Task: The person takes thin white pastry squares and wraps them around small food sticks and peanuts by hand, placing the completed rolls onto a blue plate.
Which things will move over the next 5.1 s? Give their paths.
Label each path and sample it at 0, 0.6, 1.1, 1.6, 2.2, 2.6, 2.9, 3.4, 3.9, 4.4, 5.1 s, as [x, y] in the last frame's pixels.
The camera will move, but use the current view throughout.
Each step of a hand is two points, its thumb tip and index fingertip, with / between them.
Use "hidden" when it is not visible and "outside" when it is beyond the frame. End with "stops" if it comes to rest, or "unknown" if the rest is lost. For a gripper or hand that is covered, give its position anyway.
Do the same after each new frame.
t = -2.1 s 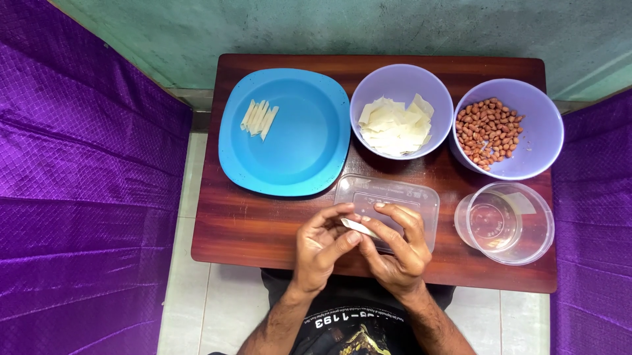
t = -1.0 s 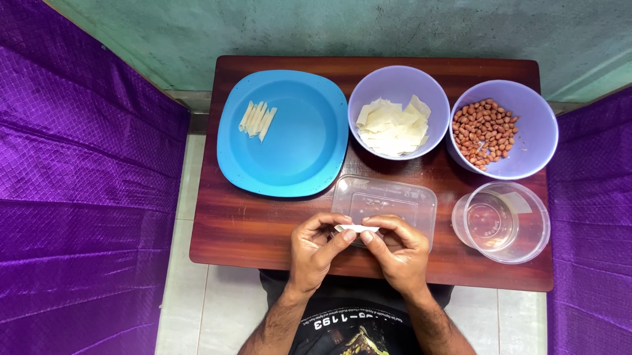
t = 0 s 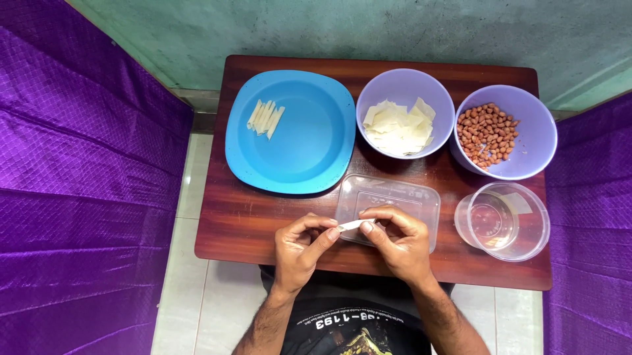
rolled white pastry stick: [354, 225] [321, 212] [272, 151] [249, 122] [253, 120] [256, 119] stops
left hand: [338, 231]/[336, 225] [309, 226]/[296, 204] [259, 169]/[250, 156] [243, 135]/[237, 128] [246, 131]/[243, 131] [249, 133]/[245, 133] [248, 135]/[245, 134] [251, 137]/[248, 136] [252, 137]/[250, 135] [251, 130]/[251, 124] [304, 122]/[280, 142]
right hand: [363, 224]/[362, 215] [329, 210]/[322, 201] [279, 148]/[275, 145] [252, 116]/[250, 115] [256, 118]/[253, 117] [254, 101]/[257, 103] [255, 97]/[257, 101] [253, 95]/[258, 98] [256, 97]/[256, 101] [269, 89]/[264, 91] [388, 89]/[384, 95]

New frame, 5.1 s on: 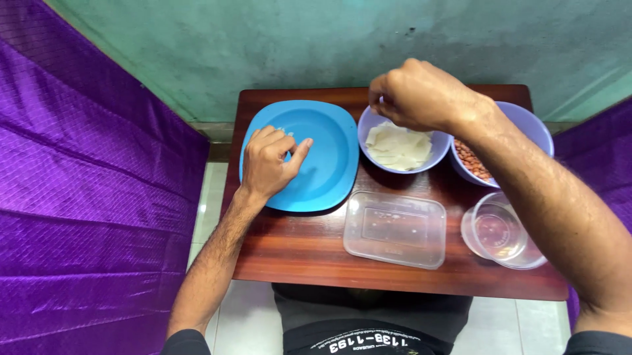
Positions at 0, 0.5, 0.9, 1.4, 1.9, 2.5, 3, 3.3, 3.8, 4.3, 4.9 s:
bunch of white pastry squares: hidden [386, 148] [389, 148] [412, 103] [411, 108] [411, 115] [424, 117] [423, 120] [431, 126] [431, 128] [431, 121]
left hand: [308, 141]/[287, 159] [365, 150]/[350, 155] [379, 146]/[367, 147] [405, 146]/[394, 90] [400, 121]/[398, 104] [388, 122]/[394, 98] [400, 134]/[405, 106] [413, 120]/[410, 96] [402, 109]/[402, 104] [399, 122]/[400, 103] [397, 115]/[403, 102]
right hand: [383, 106]/[380, 112] [389, 165]/[380, 135] [397, 153]/[388, 139] [410, 118]/[410, 105] [410, 120]/[403, 101] [428, 119]/[410, 100] [431, 118]/[414, 102] [424, 125]/[406, 98] [413, 138]/[404, 120] [413, 141]/[404, 125] [411, 119]/[408, 114]

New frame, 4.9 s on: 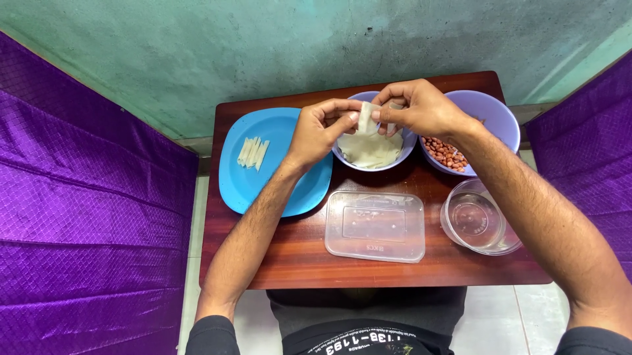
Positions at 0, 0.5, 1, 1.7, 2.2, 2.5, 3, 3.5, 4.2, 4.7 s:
thin white pastry square: [367, 118] [369, 124] [366, 128] [365, 124] [364, 122] [366, 125] [366, 129] [368, 131] [368, 151] [396, 192]
left hand: [358, 114]/[363, 101] [369, 132]/[364, 109] [358, 119]/[355, 112] [357, 125]/[358, 106] [361, 142]/[355, 105] [364, 134]/[354, 102] [365, 130]/[362, 120] [366, 127]/[366, 132] [360, 156]/[358, 143] [379, 194]/[368, 191]
right hand: [373, 117]/[371, 112] [370, 120]/[366, 117] [370, 119]/[371, 116] [370, 132]/[366, 111] [371, 119]/[367, 96] [366, 130]/[359, 105] [364, 126]/[361, 87] [366, 113]/[359, 94] [369, 160]/[361, 116] [389, 193]/[393, 156]

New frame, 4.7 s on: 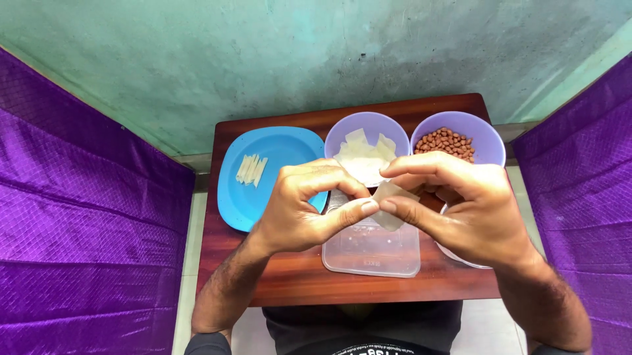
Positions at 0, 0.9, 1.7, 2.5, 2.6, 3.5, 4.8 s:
thin white pastry square: [391, 205] [385, 201] [372, 182] [378, 175] [375, 177] [373, 164] [374, 170]
left hand: [376, 207]/[366, 204] [378, 200]/[370, 202] [376, 199]/[359, 193] [372, 185]/[372, 173] [367, 173]/[370, 171] [361, 167]/[353, 165] [376, 171]/[368, 121]
right hand: [384, 206]/[388, 172] [391, 195]/[387, 172] [388, 184]/[382, 148] [382, 183]/[377, 147] [384, 174]/[381, 167] [390, 187]/[393, 132] [378, 180]/[389, 116]

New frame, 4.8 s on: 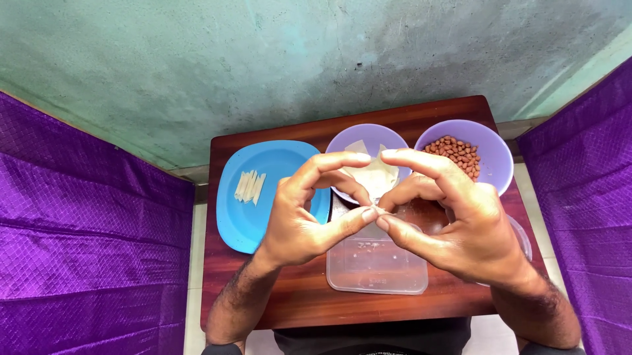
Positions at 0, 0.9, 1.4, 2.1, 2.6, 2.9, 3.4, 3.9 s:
left hand: [377, 213]/[366, 161] [378, 218]/[369, 165] [361, 202]/[346, 163] [374, 214]/[362, 164] [376, 218]/[363, 168] [370, 208]/[361, 165] [355, 198]/[342, 159] [358, 198]/[345, 165]
right hand: [380, 220]/[388, 154] [381, 219]/[396, 148] [378, 221]/[390, 149] [375, 221]/[394, 147] [379, 217]/[406, 142] [374, 218]/[402, 144] stops

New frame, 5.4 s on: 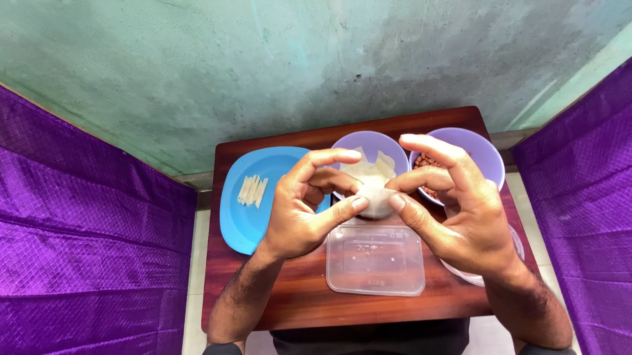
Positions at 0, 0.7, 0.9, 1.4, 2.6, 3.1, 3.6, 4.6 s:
thin white pastry square: [375, 199] [380, 193] [383, 198] [375, 185] [371, 198] [371, 210] [376, 203] [373, 242]
left hand: [365, 201]/[355, 159] [373, 218]/[375, 176] [372, 209]/[369, 198] [364, 207]/[364, 185] [364, 206]/[343, 170] [369, 218]/[355, 178] [375, 216]/[362, 171] [375, 238]/[382, 209]
right hand: [394, 197]/[410, 139] [387, 204]/[406, 148] [388, 205]/[405, 151] [398, 197]/[393, 197] [387, 212]/[393, 162] [379, 215]/[384, 166] [390, 209]/[399, 163] [386, 261]/[372, 243]

